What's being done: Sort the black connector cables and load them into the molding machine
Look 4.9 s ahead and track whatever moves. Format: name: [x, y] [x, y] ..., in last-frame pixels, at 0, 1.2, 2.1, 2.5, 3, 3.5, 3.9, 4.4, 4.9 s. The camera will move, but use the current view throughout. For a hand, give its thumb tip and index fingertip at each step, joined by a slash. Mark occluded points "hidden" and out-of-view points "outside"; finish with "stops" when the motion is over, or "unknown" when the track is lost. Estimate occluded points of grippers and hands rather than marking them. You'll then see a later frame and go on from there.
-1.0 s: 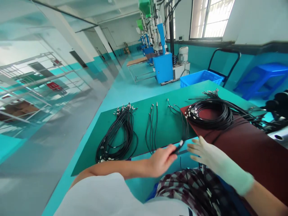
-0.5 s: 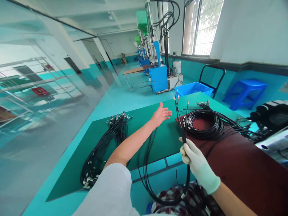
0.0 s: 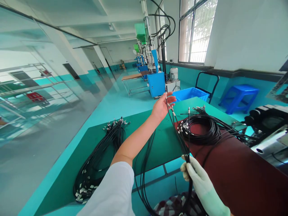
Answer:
small bunch of black connector cables: [190, 183] [189, 187] [192, 193] [200, 197] [194, 197] [193, 188] [193, 165] [192, 163] [191, 151]
single black connector cable: hidden [188, 151] [188, 164] [164, 125] [171, 124] [177, 123] stops
left hand: [166, 93]/[172, 93] [187, 124]/[187, 128] [180, 116]/[180, 119] [151, 83]/[154, 85] unknown
right hand: [188, 162]/[183, 160] [192, 160]/[189, 156] [201, 152]/[195, 152] [210, 165]/[202, 165] [218, 165]/[207, 166] [229, 150]/[217, 152] [225, 139]/[237, 138] [226, 165]/[225, 154] outside

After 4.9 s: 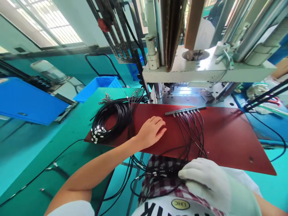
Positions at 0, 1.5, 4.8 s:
left hand: [165, 129]/[165, 126] [173, 102]/[173, 94] [109, 167]/[100, 184]
right hand: [188, 181]/[178, 178] [194, 84]/[197, 85] [224, 129]/[220, 123]

